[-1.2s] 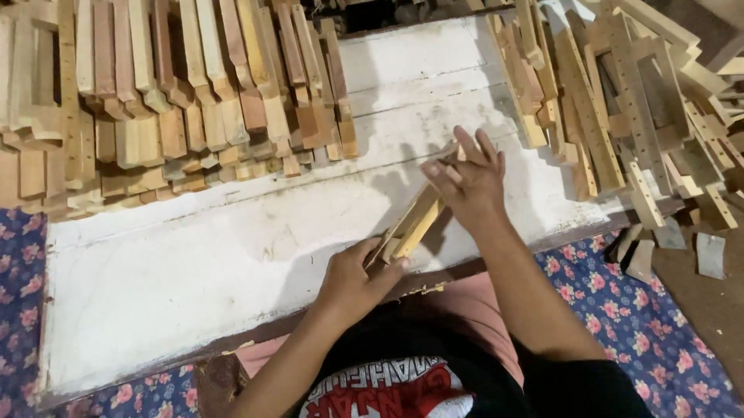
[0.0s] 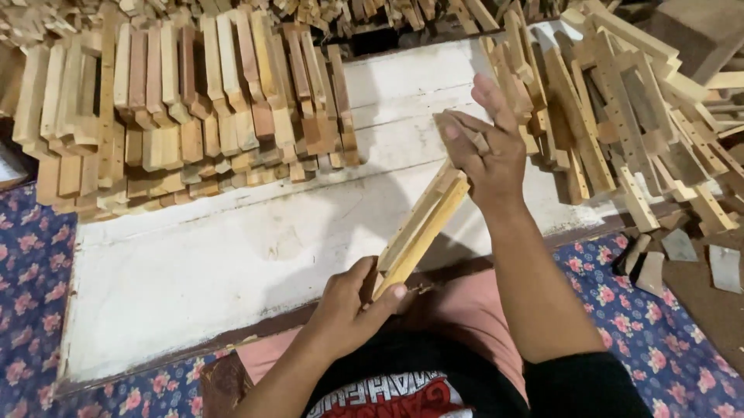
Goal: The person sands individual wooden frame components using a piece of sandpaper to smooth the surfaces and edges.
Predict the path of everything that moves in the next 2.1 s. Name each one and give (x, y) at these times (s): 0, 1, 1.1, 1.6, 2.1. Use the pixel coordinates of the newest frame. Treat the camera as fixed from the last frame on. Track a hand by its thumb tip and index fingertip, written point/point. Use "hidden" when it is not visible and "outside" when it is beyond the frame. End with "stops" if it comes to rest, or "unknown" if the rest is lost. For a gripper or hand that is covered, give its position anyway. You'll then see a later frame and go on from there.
wooden frame piece: (421, 223) (415, 228) (414, 237) (310, 167) (405, 194)
small piece of sandpaper: (451, 125) (457, 136) (451, 167) (415, 242) (408, 243)
left hand: (399, 289)/(388, 278) (394, 299)/(394, 278) (387, 301)/(390, 285) (376, 221)/(364, 191) (390, 267)/(396, 268)
right hand: (443, 133)/(442, 116) (454, 144)/(453, 131) (449, 172)/(446, 161) (407, 236)/(412, 229) (392, 244)/(414, 237)

